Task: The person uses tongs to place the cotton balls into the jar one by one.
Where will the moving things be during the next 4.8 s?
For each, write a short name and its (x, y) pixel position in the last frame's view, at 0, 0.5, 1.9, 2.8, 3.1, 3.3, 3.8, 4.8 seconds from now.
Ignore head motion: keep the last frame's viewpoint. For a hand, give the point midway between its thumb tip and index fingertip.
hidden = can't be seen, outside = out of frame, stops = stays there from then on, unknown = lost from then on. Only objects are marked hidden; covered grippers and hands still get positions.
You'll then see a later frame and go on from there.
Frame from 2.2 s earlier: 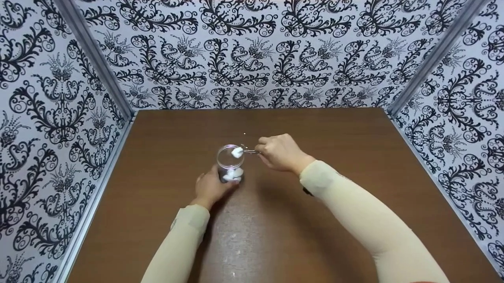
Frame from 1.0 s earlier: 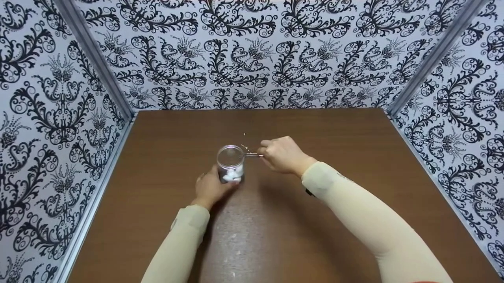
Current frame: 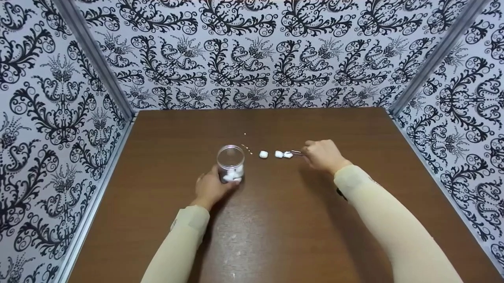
small metal tongs: (297, 153) (299, 154) (298, 155) (285, 151) (272, 147) (265, 146) (252, 153) (266, 152)
white cotton ball: (288, 155) (288, 155) (289, 154) (274, 149) (261, 146) (253, 144) (238, 157) hidden
right hand: (307, 157) (311, 159) (310, 158) (297, 154) (284, 150) (276, 149) (263, 154) (274, 155)

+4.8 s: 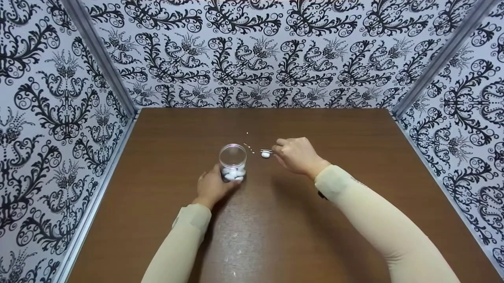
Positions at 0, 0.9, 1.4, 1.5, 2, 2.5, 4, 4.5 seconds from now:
small metal tongs: (269, 152) (292, 152) (292, 153) (292, 153) (291, 155) (290, 155) (274, 153) (270, 151)
white cotton ball: (281, 154) (281, 154) (281, 154) (281, 154) (281, 154) (281, 154) (262, 151) (258, 149)
right hand: (277, 155) (303, 156) (303, 158) (303, 158) (300, 159) (301, 159) (285, 156) (282, 154)

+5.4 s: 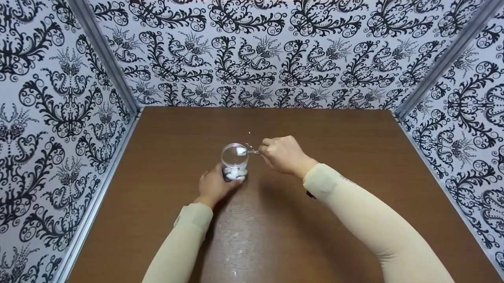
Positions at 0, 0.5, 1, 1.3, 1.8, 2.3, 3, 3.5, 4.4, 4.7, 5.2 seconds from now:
small metal tongs: (252, 152) (253, 153) (260, 150) (267, 148) (277, 151) (279, 153) (277, 154) (277, 156) (279, 154) (283, 151) (273, 148)
right hand: (265, 155) (266, 156) (270, 154) (278, 153) (288, 154) (291, 157) (287, 157) (287, 159) (290, 158) (294, 156) (284, 152)

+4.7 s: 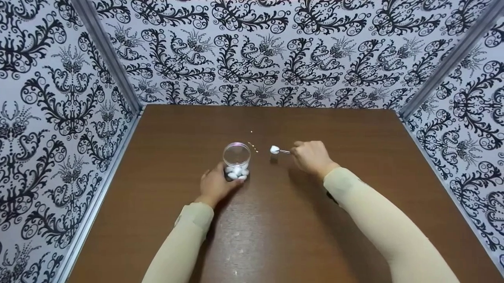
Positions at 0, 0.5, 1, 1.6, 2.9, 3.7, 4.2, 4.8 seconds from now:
small metal tongs: (285, 151) (275, 148) (258, 151) (255, 155) (274, 154) (285, 168) stops
white cotton ball: (274, 149) (264, 146) (247, 150) (244, 154) hidden hidden hidden hidden
right hand: (296, 156) (286, 152) (271, 155) (267, 158) (284, 159) (294, 174) stops

